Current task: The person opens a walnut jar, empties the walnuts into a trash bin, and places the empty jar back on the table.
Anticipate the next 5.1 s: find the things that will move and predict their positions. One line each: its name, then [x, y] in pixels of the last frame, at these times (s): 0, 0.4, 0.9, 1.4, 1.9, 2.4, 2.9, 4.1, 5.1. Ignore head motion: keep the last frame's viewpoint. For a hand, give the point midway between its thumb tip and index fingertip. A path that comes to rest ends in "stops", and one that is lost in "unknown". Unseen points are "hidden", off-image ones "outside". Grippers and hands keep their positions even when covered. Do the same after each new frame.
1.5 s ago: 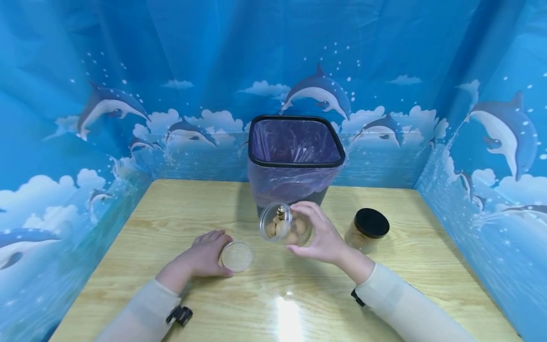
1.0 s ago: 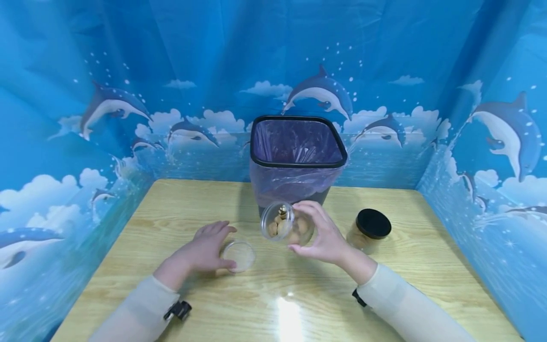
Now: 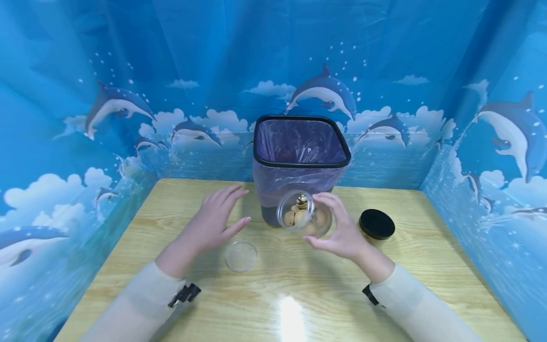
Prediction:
clear plastic jar: [304, 214] [311, 212] [316, 207] [323, 203] [331, 198] [335, 196] [348, 185] [365, 144] [358, 133]
bunch of walnuts: [302, 217] [307, 213] [312, 208] [320, 203] [328, 198] [332, 194] [344, 184] [365, 146] [357, 137]
left hand: [248, 204] [255, 189] [264, 175] [272, 164] [278, 162] stops
right hand: [310, 219] [317, 215] [322, 210] [329, 206] [337, 199] [342, 198] [357, 190] [371, 146] [359, 134]

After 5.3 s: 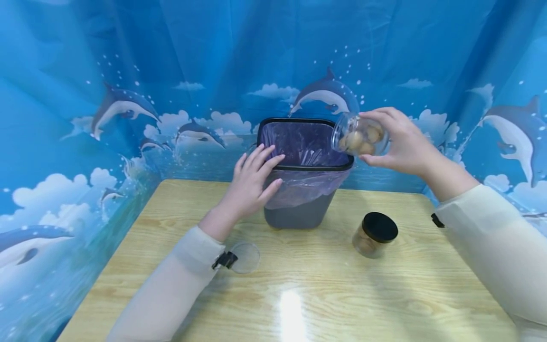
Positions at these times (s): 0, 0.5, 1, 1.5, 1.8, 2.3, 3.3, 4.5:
clear plastic jar: [361, 136] [359, 138] [356, 136] [357, 136] [356, 137] [352, 138] [345, 138] [345, 139]
bunch of walnuts: [360, 140] [358, 142] [356, 140] [357, 141] [357, 142] [354, 142] [350, 146] hidden
right hand: [361, 137] [358, 139] [356, 139] [355, 141] [354, 141] [351, 141] [347, 144] [346, 142]

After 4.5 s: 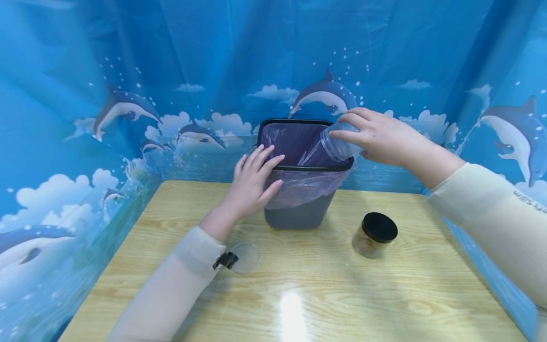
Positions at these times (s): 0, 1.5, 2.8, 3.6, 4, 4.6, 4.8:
clear plastic jar: [344, 140] hidden [347, 138] [346, 139] [347, 138] [355, 137] [356, 140]

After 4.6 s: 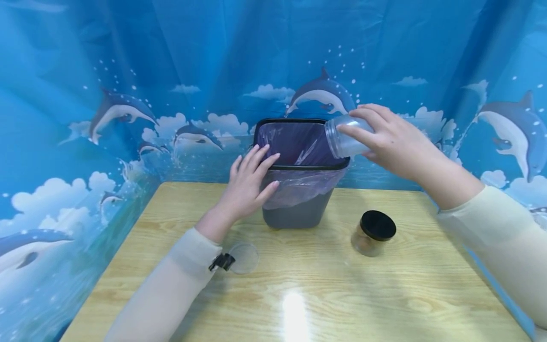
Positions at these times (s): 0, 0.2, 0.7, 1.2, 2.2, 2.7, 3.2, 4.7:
clear plastic jar: [350, 136] [350, 139] [353, 152] [353, 168] [346, 197] [339, 208] [331, 221] [320, 238]
right hand: [350, 142] [352, 145] [353, 162] [352, 176] [344, 204] [338, 213] [333, 224] [320, 241]

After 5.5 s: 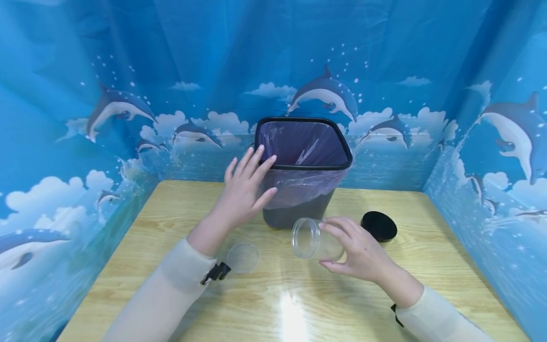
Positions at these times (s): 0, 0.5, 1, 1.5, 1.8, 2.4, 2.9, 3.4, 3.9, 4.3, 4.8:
left hand: [276, 173] [271, 188] [258, 207] [255, 226] [251, 236] [245, 250] [244, 254] [245, 257] [245, 256] [246, 257] [248, 251]

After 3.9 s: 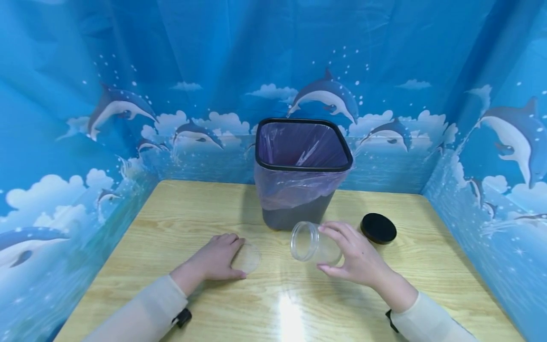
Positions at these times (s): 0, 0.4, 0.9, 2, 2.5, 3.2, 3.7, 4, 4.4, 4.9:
clear plastic jar: [316, 244] [316, 244] [316, 245] [313, 244] [311, 244] [309, 246] [305, 248] stops
clear round lid: [244, 258] [246, 259] [249, 253] [263, 244] [269, 243] [271, 244] [276, 245] [280, 245] [284, 246] [286, 246]
left hand: [245, 257] [245, 258] [247, 251] [263, 241] [269, 241] [274, 243] [280, 244] [284, 245] [289, 246] [292, 246]

